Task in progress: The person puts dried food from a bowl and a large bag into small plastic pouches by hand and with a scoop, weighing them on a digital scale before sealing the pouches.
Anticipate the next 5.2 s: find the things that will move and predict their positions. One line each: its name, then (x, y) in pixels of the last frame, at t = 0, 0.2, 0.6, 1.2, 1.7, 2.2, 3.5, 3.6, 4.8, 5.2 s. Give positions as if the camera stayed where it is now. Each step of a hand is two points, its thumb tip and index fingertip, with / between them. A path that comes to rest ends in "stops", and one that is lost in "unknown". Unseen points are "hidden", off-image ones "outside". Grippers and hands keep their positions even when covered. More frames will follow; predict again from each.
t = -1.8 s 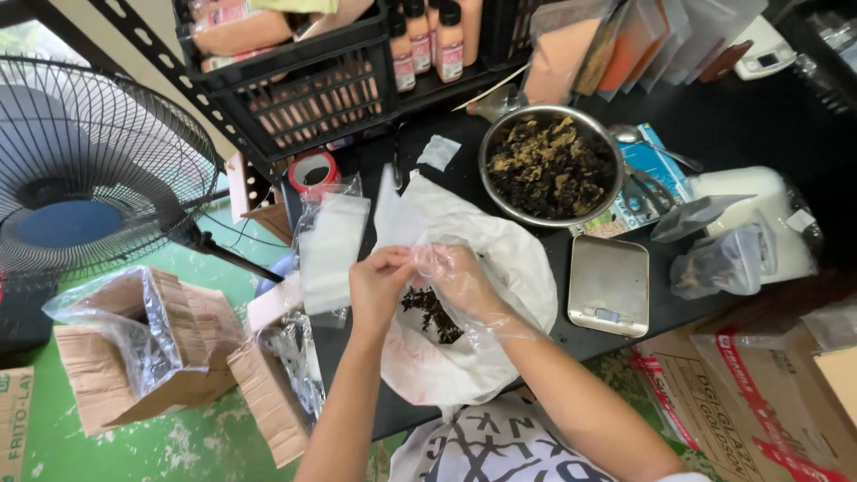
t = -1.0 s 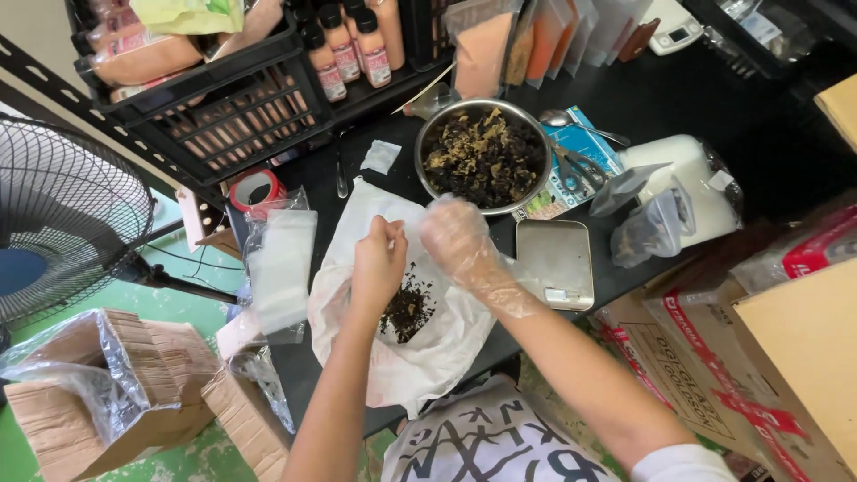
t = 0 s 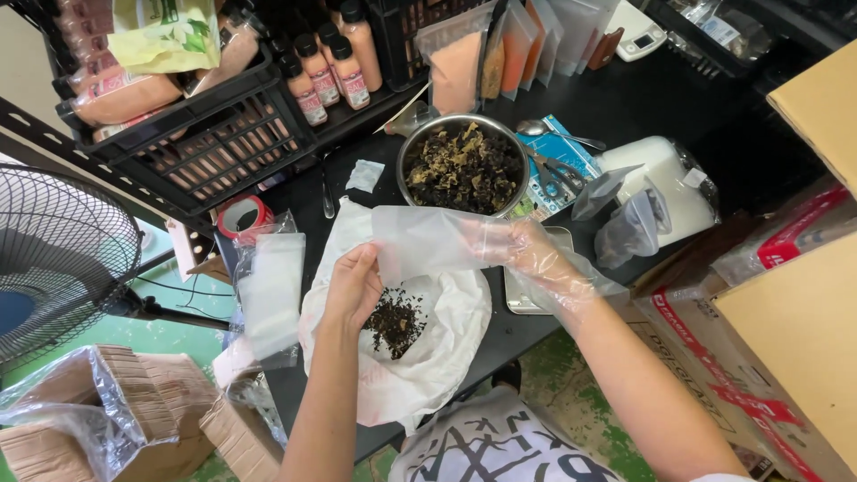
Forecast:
translucent plastic pouch: (435, 241) (436, 245) (436, 250) (441, 243) (450, 256) (447, 286) (413, 257) (414, 255) (438, 290) (429, 292)
dark dried mushroom clump: hidden hidden hidden hidden hidden hidden (481, 141) (473, 150) (438, 266) (429, 273)
left hand: (375, 248)/(383, 246) (369, 245)/(383, 244) (381, 254)/(388, 255) (392, 247)/(391, 240) (389, 260)/(400, 267) (453, 305)/(444, 250) (436, 265)/(406, 229) (439, 262)/(409, 228) (458, 304)/(424, 270) (452, 304)/(421, 269)
right hand: (459, 238)/(453, 235) (466, 254)/(454, 236) (466, 256)/(456, 233) (459, 257)/(453, 232) (484, 260)/(469, 243) (449, 281)/(450, 274) (486, 150)/(490, 125) (480, 159)/(470, 138) (448, 272)/(425, 257) (441, 278)/(413, 265)

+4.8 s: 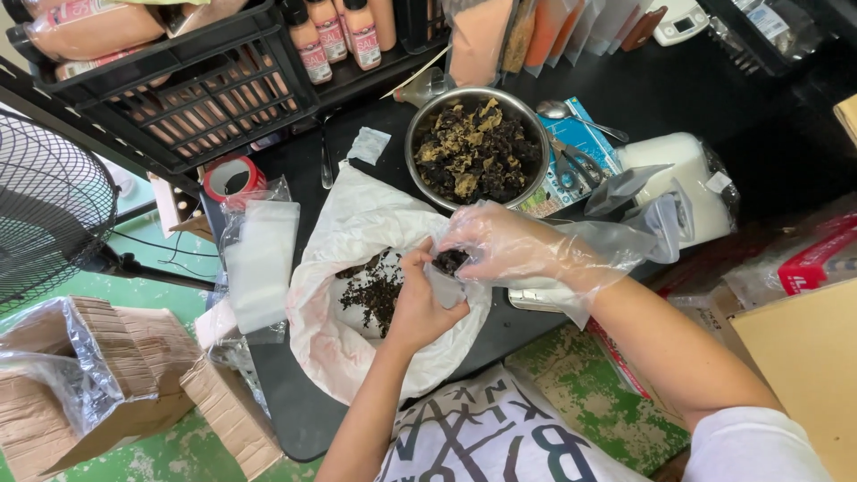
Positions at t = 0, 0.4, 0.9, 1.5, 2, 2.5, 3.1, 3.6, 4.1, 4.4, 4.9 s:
translucent plastic pouch: (446, 284) (437, 286) (427, 311) (439, 348) (441, 356) (451, 356) (399, 311) (428, 307) (440, 321) (437, 321) (448, 329)
dark dried mushroom clump: (451, 261) (440, 267) (435, 283) (439, 315) (442, 375) (451, 381) (412, 336) (434, 333) (442, 341) (440, 345) (452, 358)
black and tan dried mushroom piece: hidden hidden hidden hidden hidden hidden hidden hidden hidden (432, 182) (438, 237)
left hand: (466, 301)/(433, 261) (458, 297)/(428, 258) (435, 281)/(426, 233) (415, 295)/(468, 265) (430, 298)/(448, 260) (451, 302)/(478, 271) (352, 270)/(378, 248) (384, 257)/(413, 242) (397, 262)/(423, 254) (396, 265)/(423, 254) (410, 275)/(434, 264)
right hand: (462, 270)/(438, 249) (453, 275)/(422, 256) (422, 261)/(405, 256) (436, 253)/(425, 275) (427, 294)/(434, 308) (445, 330)/(450, 334) (471, 200)/(471, 161) (472, 162)/(471, 154) (446, 195)/(433, 175) (442, 172)/(443, 167) (457, 230)/(449, 226)

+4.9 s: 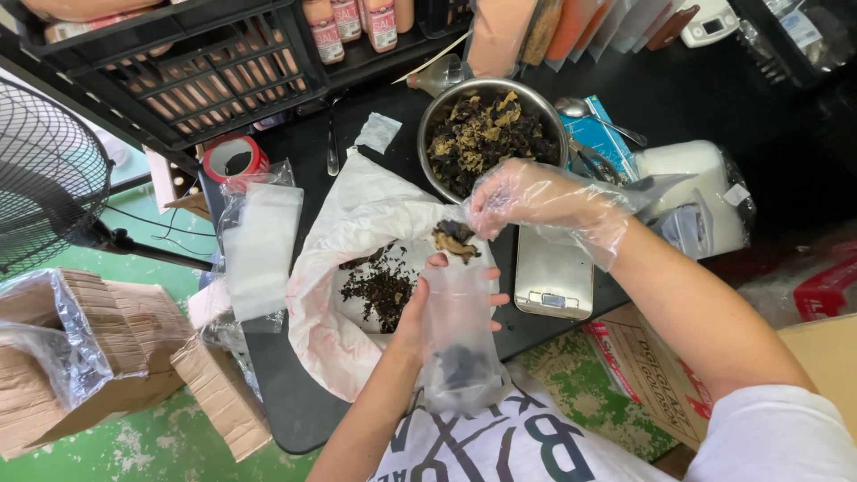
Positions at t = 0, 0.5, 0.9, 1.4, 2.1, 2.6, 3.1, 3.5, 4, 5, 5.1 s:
translucent plastic pouch: (458, 335) (469, 346) (465, 350) (466, 355) (472, 365) (458, 343) (429, 314) (440, 319) (451, 330) (473, 344) (476, 346)
dark dried mushroom clump: (461, 366) (469, 375) (464, 370) (465, 385) (475, 396) (467, 379) (442, 351) (452, 353) (460, 361) (472, 379) (473, 383)
black and tan dried mushroom piece: (455, 240) (468, 293) (466, 289) hidden hidden (448, 330) (419, 306) (426, 305) (439, 314) hidden hidden
tan dried mushroom piece: hidden hidden hidden hidden hidden hidden hidden hidden (453, 189) (474, 320) (479, 325)
left hand: (421, 276)/(447, 266) (437, 281)/(500, 268) (438, 274)/(500, 265) (466, 285)/(487, 258) (492, 361)/(480, 347) (473, 344)/(437, 362) (442, 316)/(402, 343) (451, 312)/(454, 304) (460, 325)/(429, 339) (488, 344)/(484, 326) (486, 344)/(482, 327)
right hand: (476, 234)/(467, 229) (460, 268)/(444, 275) (478, 279)/(452, 293) (504, 310)/(469, 315) (460, 313)/(458, 323) (448, 228)/(435, 226) (503, 175)/(501, 164) (476, 171)/(484, 131) (463, 173)/(455, 171) (468, 287)/(478, 283) (467, 288)/(478, 284)

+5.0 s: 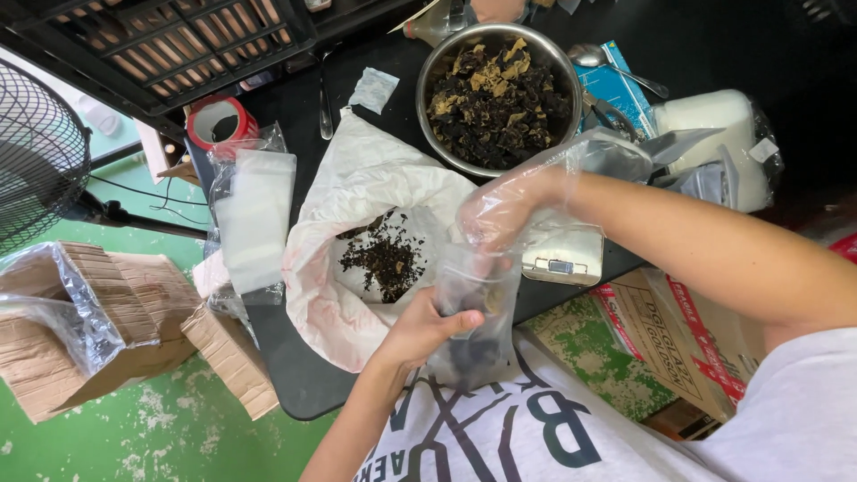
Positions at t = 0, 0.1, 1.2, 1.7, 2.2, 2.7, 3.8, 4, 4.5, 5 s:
translucent plastic pouch: (474, 317) (477, 320) (464, 315) (466, 318) (473, 318) (470, 316) (464, 315) (462, 313) (463, 317) (378, 258)
dark dried mushroom clump: (473, 353) (474, 357) (466, 349) (465, 354) (472, 349) (478, 345) (474, 344) (468, 346) (464, 356) (356, 264)
black and tan dried mushroom piece: hidden hidden hidden hidden hidden hidden (450, 293) (444, 291) (420, 266) (390, 233)
tan dried mushroom piece: (475, 293) (480, 298) (458, 308) (461, 319) hidden hidden hidden (474, 292) (481, 307) (430, 263)
left hand: (490, 318)/(485, 298) (487, 318)/(484, 299) (441, 277)/(424, 229) (465, 274)/(465, 275) (474, 313)/(467, 264) (486, 315)/(465, 280) (485, 310)/(477, 296) (469, 312)/(466, 295) (475, 316)/(475, 290) (318, 264)/(292, 217)
right hand: (468, 259)/(479, 254) (467, 261)/(479, 255) (476, 245)/(484, 245) (488, 270)/(483, 265) (478, 264)/(465, 260) (464, 278)/(455, 266) (472, 289)/(460, 297) (483, 251)/(449, 260) (486, 264)/(471, 277) (463, 268)/(404, 234)

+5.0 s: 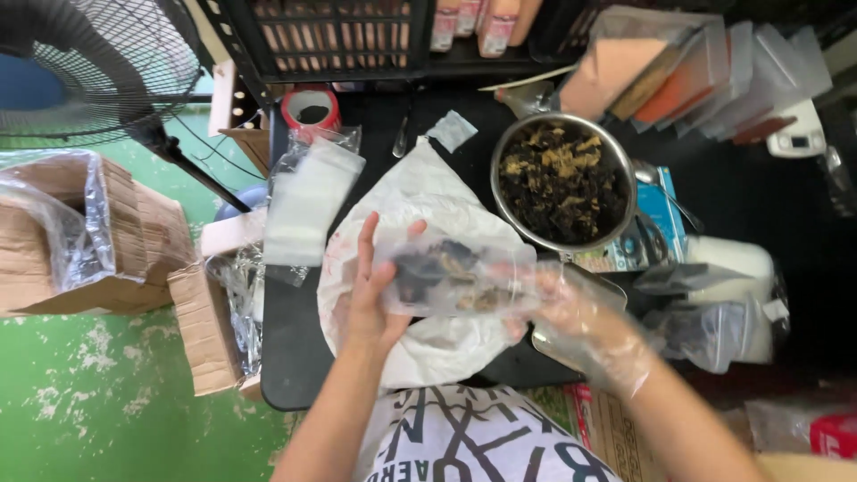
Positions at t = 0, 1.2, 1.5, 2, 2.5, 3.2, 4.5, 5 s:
translucent plastic pouch: (453, 277) (438, 259) (439, 240) (440, 247) (442, 244) (442, 238) (424, 212) (435, 218)
dark dried mushroom clump: (418, 276) (402, 233) (407, 209) (411, 228) (418, 221) (416, 215) (403, 188) (421, 195)
black and tan dried mushroom piece: (458, 260) (454, 254) (454, 230) (459, 247) (464, 246) (459, 242) (439, 239) (452, 243)
tan dried mushroom piece: (485, 299) (466, 316) (476, 299) (480, 310) (479, 309) (501, 315) (473, 328) (483, 325)
left hand: (390, 263)/(374, 214) (464, 289)/(473, 233) (488, 276)/(473, 235) (473, 276)/(459, 236) (467, 264)/(457, 234) (461, 260)/(452, 234) (450, 260)/(441, 215) (471, 263)/(457, 222)
right hand: (541, 312)/(497, 264) (482, 344)/(463, 303) (500, 333)/(465, 285) (544, 348)/(472, 291) (539, 365)/(485, 274) (474, 320)/(486, 244) (454, 348)/(443, 276) (471, 334)/(448, 275)

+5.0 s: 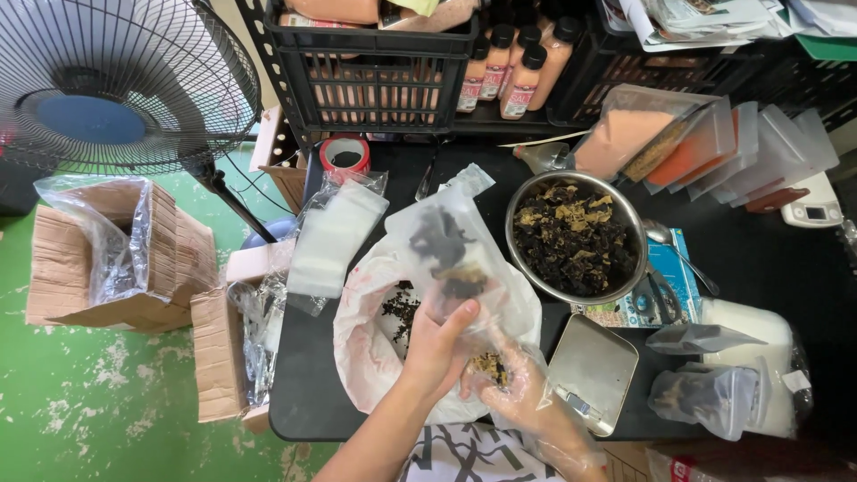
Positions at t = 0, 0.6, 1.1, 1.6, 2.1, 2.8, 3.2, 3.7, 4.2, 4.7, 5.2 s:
translucent plastic pouch: (449, 261) (423, 270) (444, 264) (451, 263) (437, 266) (457, 256) (425, 258) (429, 260) (441, 267) (444, 263) (457, 250)
dark dried mushroom clump: (438, 240) (412, 255) (434, 244) (441, 242) (422, 249) (432, 234) (399, 232) (399, 244) (417, 253) (419, 233) (437, 215)
black and tan dried mushroom piece: (463, 285) (433, 292) (461, 286) (467, 281) (461, 283) (476, 271) (448, 252) (452, 253) (464, 264) (464, 263) (474, 250)
tan dried mushroom piece: (489, 366) (489, 362) (496, 364) (502, 363) (500, 350) (508, 353) (507, 331) (510, 312) (497, 327) (482, 328) (485, 303)
left hand: (480, 305)/(469, 267) (459, 293)/(451, 277) (491, 308)/(473, 268) (485, 306)/(487, 272) (438, 272)/(439, 257) (477, 291)/(469, 257) (447, 271)/(448, 260) (437, 272)/(437, 262) (455, 279)/(445, 263) (475, 288)/(447, 270) (489, 277)/(456, 267)
right hand: (477, 374)/(458, 315) (481, 379)/(467, 289) (468, 376)/(464, 324) (485, 383)/(504, 292) (482, 372)/(489, 296) (507, 374)/(501, 302) (499, 359)/(486, 299) (490, 325)/(489, 291) (465, 346)/(471, 298) (468, 346)/(469, 298) (465, 316)/(472, 282)

